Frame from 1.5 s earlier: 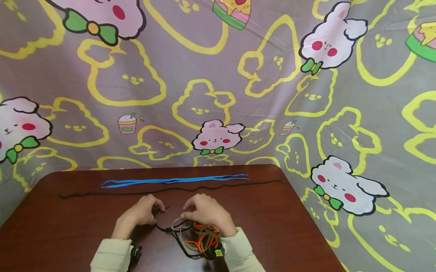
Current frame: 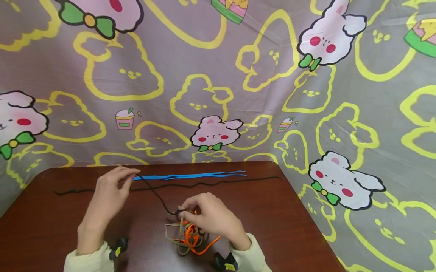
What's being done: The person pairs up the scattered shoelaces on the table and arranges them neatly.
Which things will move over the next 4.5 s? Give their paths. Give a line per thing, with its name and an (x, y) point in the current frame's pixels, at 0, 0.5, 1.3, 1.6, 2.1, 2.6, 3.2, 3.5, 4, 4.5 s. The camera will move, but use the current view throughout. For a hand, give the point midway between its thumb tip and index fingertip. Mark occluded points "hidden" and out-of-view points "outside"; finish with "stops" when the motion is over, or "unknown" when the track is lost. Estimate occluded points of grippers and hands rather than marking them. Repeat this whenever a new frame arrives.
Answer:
black shoelace: (174, 214) (182, 207) (187, 194) (186, 190) (178, 186) (177, 187) (166, 186) (153, 186) (143, 183) (146, 189)
left hand: (136, 174) (137, 178) (182, 194) (183, 199) (158, 183) (132, 170) (83, 161) (60, 163) (49, 164) (41, 180)
right hand: (179, 215) (189, 197) (190, 192) (190, 192) (191, 196) (196, 203) (202, 208) (204, 210) (220, 204) (242, 196)

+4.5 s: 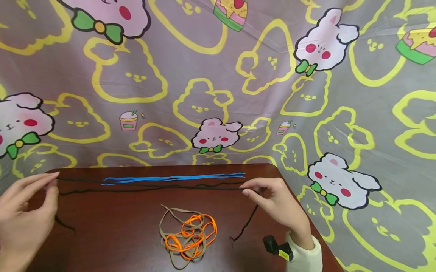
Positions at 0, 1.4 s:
black shoelace: (150, 187) (156, 176)
left hand: (51, 175) (14, 171)
right hand: (243, 192) (274, 175)

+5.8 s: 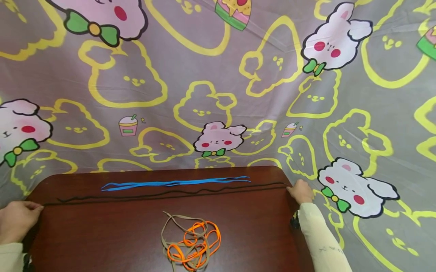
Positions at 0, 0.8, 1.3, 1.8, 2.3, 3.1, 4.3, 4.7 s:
tan shoelace: (180, 234) (180, 234) (180, 234) (180, 234) (180, 234) (178, 219) stops
left hand: (34, 209) (36, 207) (37, 206) (72, 192) (168, 214) (174, 211) (188, 204) (189, 205)
right hand: (292, 191) (290, 190) (287, 191) (272, 183) (213, 202) (194, 221) (187, 208) (188, 208)

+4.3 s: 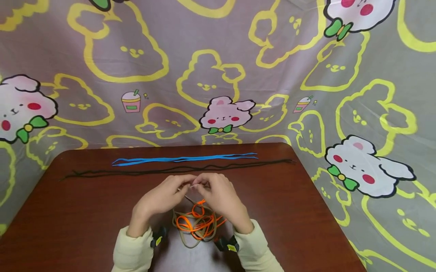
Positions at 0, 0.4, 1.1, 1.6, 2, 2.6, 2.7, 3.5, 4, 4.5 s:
tan shoelace: (189, 199) (186, 197) (185, 195) (180, 190) (184, 171) (180, 159) (179, 159) (182, 154) (185, 152) (186, 152)
left hand: (194, 184) (195, 185) (191, 185) (187, 181) (181, 172) (166, 159) (163, 158) (142, 151) (130, 150) (123, 150)
right hand: (193, 187) (194, 187) (199, 191) (206, 185) (212, 178) (223, 167) (226, 166) (243, 159) (254, 156) (262, 155)

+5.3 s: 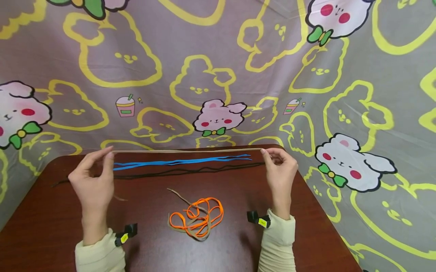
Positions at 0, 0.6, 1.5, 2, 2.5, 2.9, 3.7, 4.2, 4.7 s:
tan shoelace: (181, 152) (179, 152) (181, 155) (180, 159) (180, 164) (177, 168) (177, 176) (177, 181) (177, 180)
left hand: (109, 150) (94, 152) (77, 152) (74, 159) (76, 169) (74, 170) (87, 180) (92, 185) (92, 189)
right hand: (263, 151) (269, 151) (284, 152) (286, 152) (284, 155) (277, 162) (264, 170) (260, 174) (259, 174)

